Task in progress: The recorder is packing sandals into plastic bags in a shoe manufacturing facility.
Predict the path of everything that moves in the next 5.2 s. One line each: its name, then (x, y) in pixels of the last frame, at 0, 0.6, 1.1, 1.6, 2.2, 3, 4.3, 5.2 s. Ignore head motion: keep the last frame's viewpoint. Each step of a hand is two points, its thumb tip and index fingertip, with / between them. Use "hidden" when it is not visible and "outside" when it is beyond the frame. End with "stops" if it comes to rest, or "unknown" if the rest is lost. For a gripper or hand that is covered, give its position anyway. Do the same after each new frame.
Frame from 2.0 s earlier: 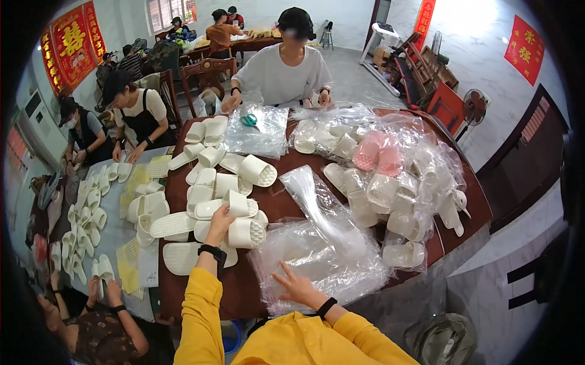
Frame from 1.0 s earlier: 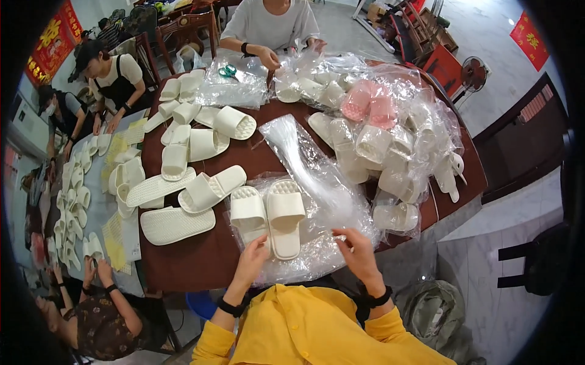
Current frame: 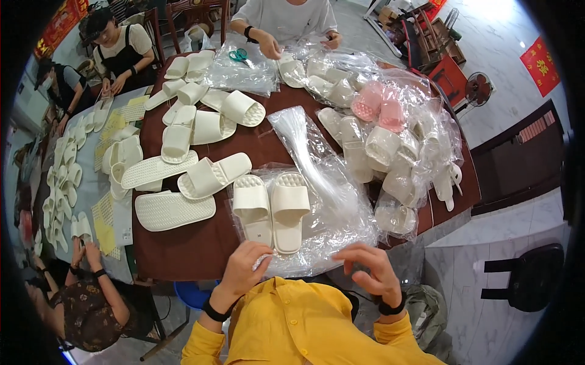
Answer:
left hand: (268, 258)/(269, 253) (268, 276)/(266, 274) (263, 263)/(259, 260) (266, 235)/(260, 234) (264, 229)/(259, 230) (262, 226)/(254, 212) (245, 205)/(245, 193) (267, 203)/(270, 201)
right hand: (348, 276)/(337, 258) (310, 253)/(303, 250) (303, 238)/(295, 231) (310, 240)/(298, 226) (308, 184)/(311, 188) (300, 182)/(301, 182) (261, 193)/(254, 189) (279, 202)/(279, 190)

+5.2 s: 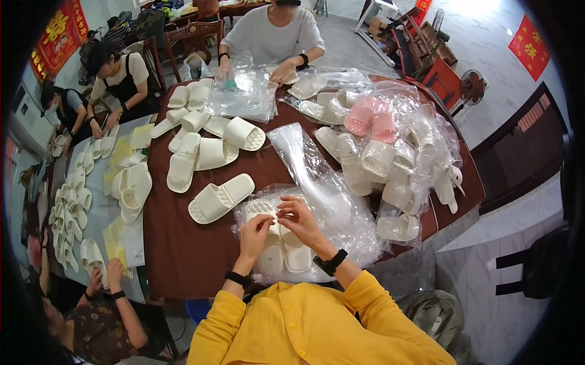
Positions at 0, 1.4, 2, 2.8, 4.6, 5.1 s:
white slide sandal: (184, 162) (184, 162) (184, 162) (184, 162) (184, 159) (164, 143)
white slide sandal: (220, 198) (220, 198) (220, 198) (220, 198) (214, 182) (183, 175)
left hand: (269, 220)/(272, 218) (271, 226)/(273, 222) (272, 226)/(274, 222) (273, 228)/(273, 227) (187, 177)/(181, 172) (145, 170)/(146, 166)
right hand: (280, 219)/(279, 208) (281, 222)/(278, 219) (281, 221)/(279, 219) (280, 225)/(282, 221) (291, 237)/(290, 228) (284, 239)/(286, 223)

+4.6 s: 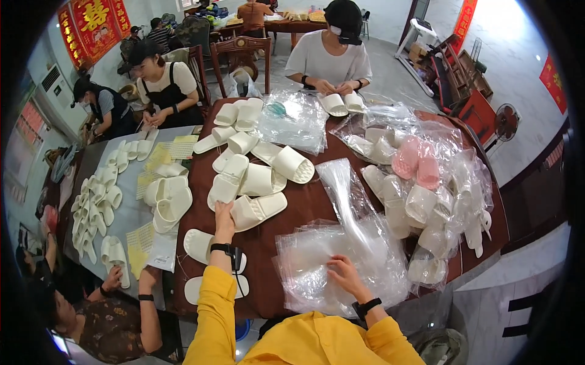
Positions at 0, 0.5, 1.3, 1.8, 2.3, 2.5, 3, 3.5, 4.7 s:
white slide sandal: (228, 182) (212, 167) (288, 271) (305, 275) (294, 262) stops
white slide sandal: (257, 210) (231, 203) (318, 255) (336, 253) (330, 249) stops
left hand: (230, 202)/(223, 196) (190, 194)/(191, 189) (299, 244)/(297, 244) (311, 252)/(315, 238) (329, 290)/(336, 265) (327, 315)/(338, 294) (315, 308)/(334, 302) (320, 303)/(330, 294) (344, 320)/(348, 316)
right hand: (329, 273)/(329, 264) (322, 273)/(325, 259) (330, 317)/(326, 308) (388, 275)/(385, 275) (382, 265)/(381, 256) (376, 263)/(377, 257) (375, 258)/(375, 251) (372, 260)/(373, 255) (437, 315)/(439, 309)

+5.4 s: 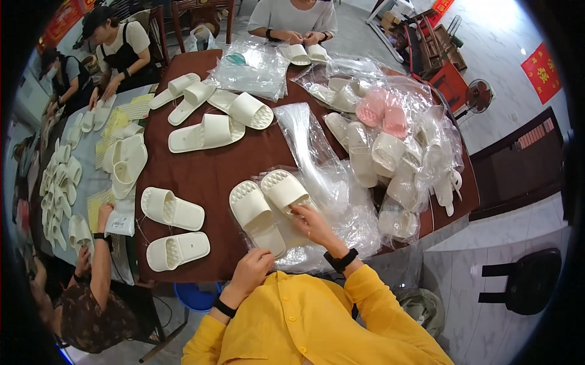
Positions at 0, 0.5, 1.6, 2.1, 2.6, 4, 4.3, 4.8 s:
left hand: (272, 263)/(271, 259) (267, 242)/(264, 232) (265, 238)/(259, 218) (272, 253)/(273, 235) (265, 251)/(268, 249) (267, 230)/(267, 219) stops
right hand: (297, 219)/(292, 210) (280, 206)/(279, 208) (297, 228)/(292, 220) (287, 214)/(288, 209) (285, 211)/(286, 206) (273, 167)/(269, 162) (252, 181)/(244, 172) (243, 183)/(240, 178)

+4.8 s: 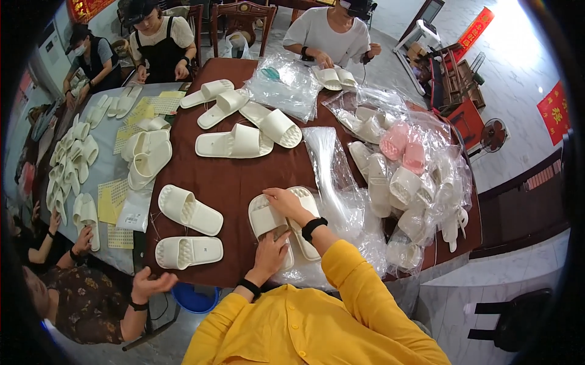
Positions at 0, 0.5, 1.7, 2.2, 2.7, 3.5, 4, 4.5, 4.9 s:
white slide sandal: (269, 226) (276, 237) (276, 237) (276, 237) (287, 233) (234, 218) stops
white slide sandal: (306, 224) (306, 224) (306, 224) (306, 224) (306, 216) (249, 185) stops
stack of clear plastic bags: (327, 245) (327, 245) (327, 245) (327, 245) (327, 245) (313, 242) (320, 242) (262, 226) (104, 158)
clear packet of white ties: (330, 179) (330, 179) (330, 179) (330, 179) (330, 179) (330, 179) (330, 179) (349, 170) (339, 178)
left hand: (287, 246)/(289, 232) (268, 222)/(268, 213) (278, 219)/(279, 216) (281, 222)/(283, 220) (274, 200)/(274, 202) (298, 249)/(281, 242) (325, 256)/(321, 248) (212, 268)/(222, 265) (208, 214)/(216, 215)
right hand: (268, 197)/(264, 192) (290, 208)/(280, 201) (287, 215)/(285, 209) (289, 220)/(288, 213) (309, 225)/(311, 212) (365, 247)/(383, 227) (374, 244)/(385, 222) (378, 225)/(373, 220) (396, 235)/(400, 225)

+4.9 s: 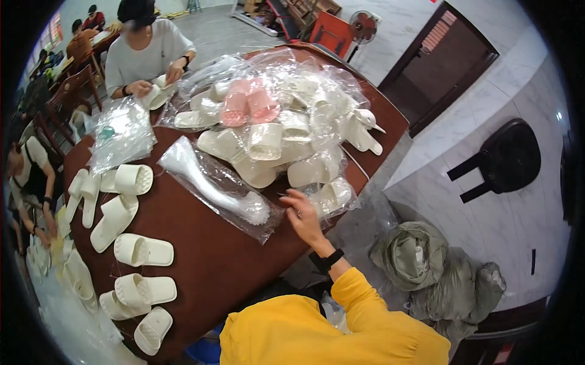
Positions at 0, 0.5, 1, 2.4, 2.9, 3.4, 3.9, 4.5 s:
stack of clear plastic bags: (59, 315) (112, 352) (115, 343) hidden hidden hidden hidden hidden
pair of white slide sandals: (331, 196) (331, 200) (263, 251) (243, 257) (227, 270) (127, 310) (116, 307) (116, 307)
clear plastic bag: (333, 199) (332, 203) (266, 251) (233, 266) (220, 272) (233, 271) (238, 283) (272, 275)
left hand: (131, 305)/(137, 301) (125, 333)/(128, 329) outside (209, 297)/(208, 285) (225, 296)/(211, 281) (126, 335)/(115, 328) (233, 324)/(221, 297) (288, 297)/(278, 269)
right hand: (288, 211)/(284, 199) (314, 191)/(314, 181) (229, 242)/(216, 233) (271, 229)/(271, 232) (239, 257)/(235, 256) (268, 244)/(262, 231) (275, 262)/(270, 245) (260, 227)/(244, 205)

